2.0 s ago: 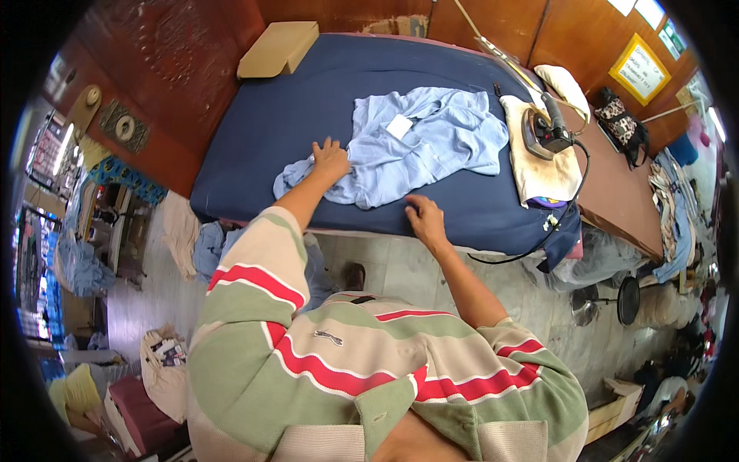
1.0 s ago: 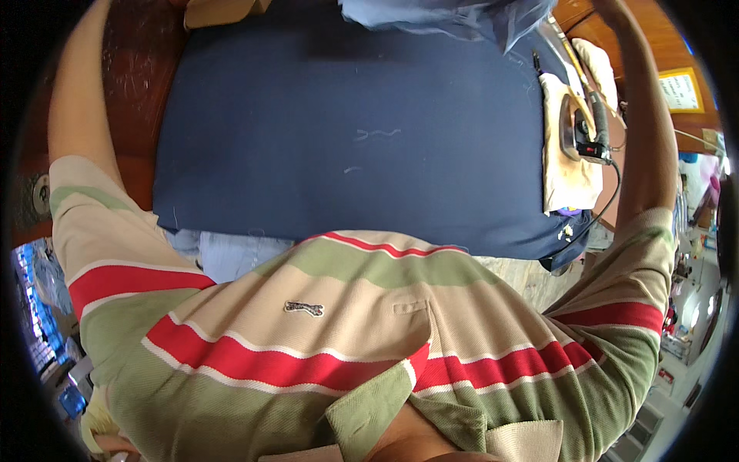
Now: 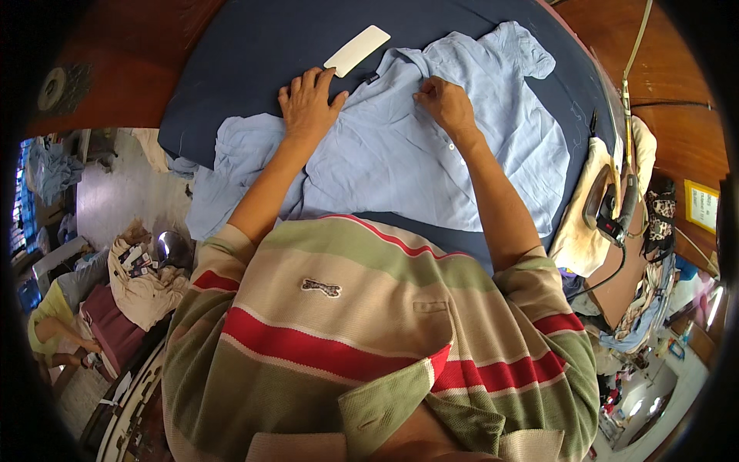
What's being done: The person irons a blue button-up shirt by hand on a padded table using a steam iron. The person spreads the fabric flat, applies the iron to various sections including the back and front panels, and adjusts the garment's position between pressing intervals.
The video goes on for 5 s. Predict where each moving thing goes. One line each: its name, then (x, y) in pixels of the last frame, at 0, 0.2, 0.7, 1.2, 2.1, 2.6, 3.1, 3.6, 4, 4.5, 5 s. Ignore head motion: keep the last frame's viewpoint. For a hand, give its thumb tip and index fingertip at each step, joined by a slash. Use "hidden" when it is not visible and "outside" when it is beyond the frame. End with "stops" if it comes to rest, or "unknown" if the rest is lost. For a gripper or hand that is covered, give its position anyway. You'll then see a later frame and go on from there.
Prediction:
light blue button-up shirt: (416, 144) (416, 144) (460, 135) (498, 42) (435, 59) (442, 55) (444, 62) (439, 53) (436, 43) (457, 38) (435, 67)
steam iron: (610, 208) (610, 208) (610, 208) (610, 208) (610, 208) (606, 207) (537, 197) (467, 173) (421, 137) (383, 112) (459, 164)
bunch of cardboard hang tags: (357, 51) (365, 45) (376, 27) (354, 29) (311, 35) (311, 35) (311, 35) (311, 35) (325, 29) (329, 28) (322, 40)
left hand: (342, 95)/(330, 69) (370, 83)/(364, 56) (384, 68)/(392, 62) outside (353, 64)/(349, 66) (349, 62)/(351, 66) (364, 65)/(351, 65) (357, 58)/(347, 61) (347, 51)/(319, 29) (337, 57)/(313, 24) (339, 58)/(314, 24)
right hand: (421, 97)/(427, 90) (429, 104)/(434, 93) (552, 71)/(548, 76) (616, 78)/(613, 58) (542, 146)/(553, 136) (621, 183)/(624, 190) (544, 177)/(557, 151) (463, 139)/(489, 137) (414, 101)/(444, 107) (362, 72)/(396, 66) (460, 136)/(485, 144)

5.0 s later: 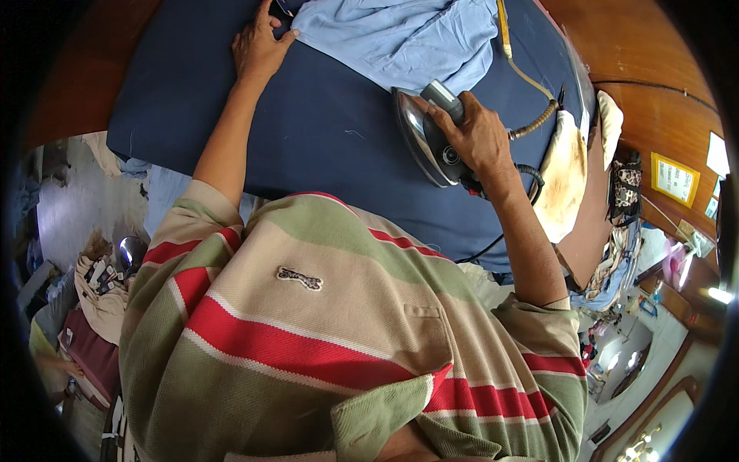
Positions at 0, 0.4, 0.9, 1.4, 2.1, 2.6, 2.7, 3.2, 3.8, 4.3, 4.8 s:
light blue button-up shirt: (402, 37) (400, 37) (400, 23) (409, 31) (440, 54) (469, 14) (404, 76) (371, 84) (369, 99) (364, 90) (366, 84)
steam iron: (436, 139) (408, 114) (381, 99) (544, 203) (572, 197) stops
bunch of cardboard hang tags: (283, 10) (283, 13) (286, 8) (286, 8) outside outside outside (330, 134) (238, 192) (190, 142) hidden
left hand: (298, 31)/outside (288, 35)/outside (288, 33)/(270, 0) (320, 32)/(316, 38) (373, 92)/(377, 82) outside (286, 56)/(297, 43) (273, 138)/(279, 130) (268, 150)/(264, 140) (258, 115)/(254, 103) unknown
right hand: (434, 109)/(459, 116) (409, 87)/(438, 96) (367, 64)/(409, 61) (555, 180)/(564, 176) (404, 29)/(372, 12) (527, 162)/(547, 128) (390, 205)/(405, 172) (354, 151)/(346, 120) (254, 134)/(233, 133) (468, 95)/(463, 82) (634, 342)/(689, 277)

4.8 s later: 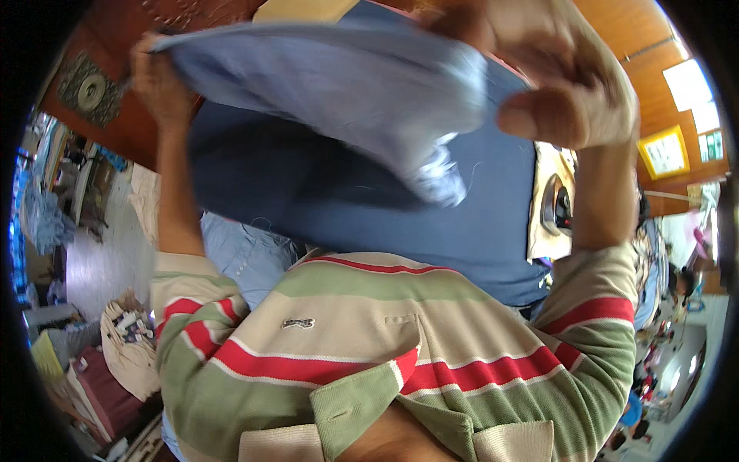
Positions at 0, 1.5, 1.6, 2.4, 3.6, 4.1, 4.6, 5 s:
light blue button-up shirt: (352, 92) (335, 167) (335, 168) (324, 148) (318, 154) (329, 179) stops
steam iron: (559, 203) (559, 203) (559, 203) (559, 203) (564, 211) (469, 183) (454, 179) (435, 157)
left hand: (158, 46)/(167, 38) (378, 114)/(377, 112) (379, 112)/(378, 110) (350, 187)/(352, 183) (393, 173)/(402, 162) (383, 137)/(391, 128) (382, 141)/(386, 131) (372, 118)/(370, 113)
right hand: (491, 108)/(459, 59) (404, 169)/(398, 164) (403, 167)/(398, 163) (408, 170)/(404, 171) (574, 197)/(576, 195) (465, 155)/(474, 151) (443, 159)/(454, 154) (422, 134)/(432, 132)

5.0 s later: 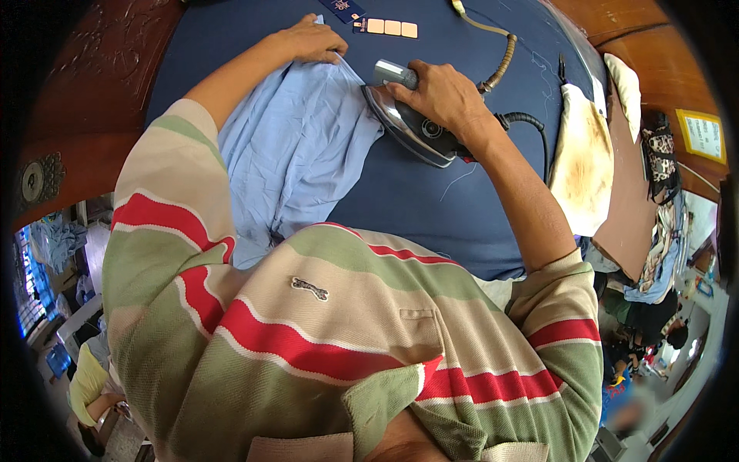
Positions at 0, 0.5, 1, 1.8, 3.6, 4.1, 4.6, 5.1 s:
light blue button-up shirt: (294, 144) (300, 138) (306, 134) (307, 129) (148, 144) (260, 94) (370, 60) (316, 108)
steam iron: (413, 120) (379, 83) (356, 64) (419, 124) hidden (583, 157) stops
left hand: (336, 64)/(335, 57) (316, 38)/(315, 31) (304, 27)/(309, 17) (308, 14)/(308, 17) unknown
right hand: (394, 87)/(413, 77) (352, 44)/(373, 37) (327, 24)/(350, 21) (408, 94)/(431, 87) unknown

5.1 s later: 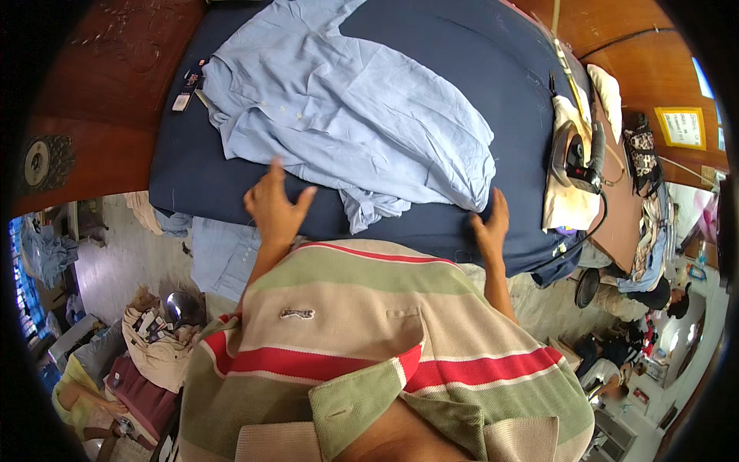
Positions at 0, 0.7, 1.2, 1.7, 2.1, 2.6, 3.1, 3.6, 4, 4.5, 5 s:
light blue button-up shirt: (346, 115) (352, 80) (368, 33) (565, 18) (366, 133) (360, 159) (364, 130) (348, 119) (345, 125) (350, 136) (347, 130)
bunch of cardboard hang tags: (188, 90) (188, 90) (195, 83) outside (254, 19) (232, 70) (237, 61) (242, 54) (187, 105) (194, 124) (190, 122)
left hand: (304, 187)/(281, 160) (294, 129)/(279, 100) outside unknown
right hand: (474, 213)/(496, 190) (491, 113)/(514, 100) (563, 55)/(561, 47) unknown

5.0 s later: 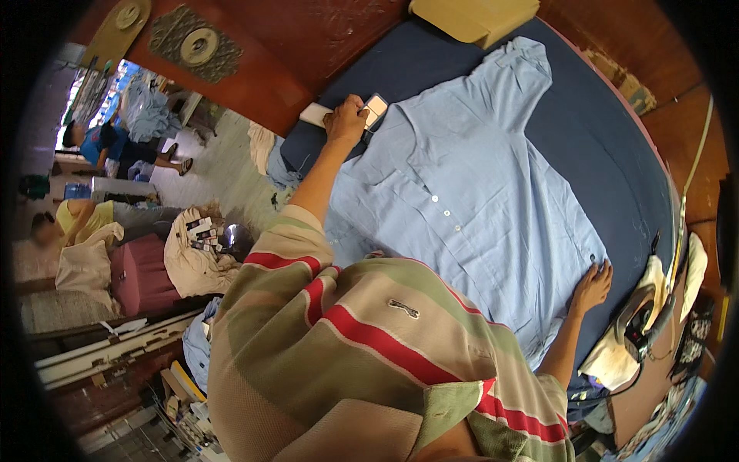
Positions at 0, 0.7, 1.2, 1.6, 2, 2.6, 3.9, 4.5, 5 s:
light blue button-up shirt: (473, 196) (471, 194) (471, 196) (470, 197) (470, 197) (472, 179) (449, 197) (485, 220) (511, 242)
bunch of cardboard hang tags: (352, 113) (355, 118) (366, 117) (368, 123) (348, 104) (347, 84) (320, 79) (326, 100) hidden
left hand: (365, 112)/(359, 107) (318, 125)/(326, 115) (367, 116)/(342, 93) (366, 123)/(346, 106) (338, 84)/(338, 76) (343, 69)/(346, 54) (329, 85)/(322, 82) (399, 94)/(404, 82) (498, 115)/(510, 114)

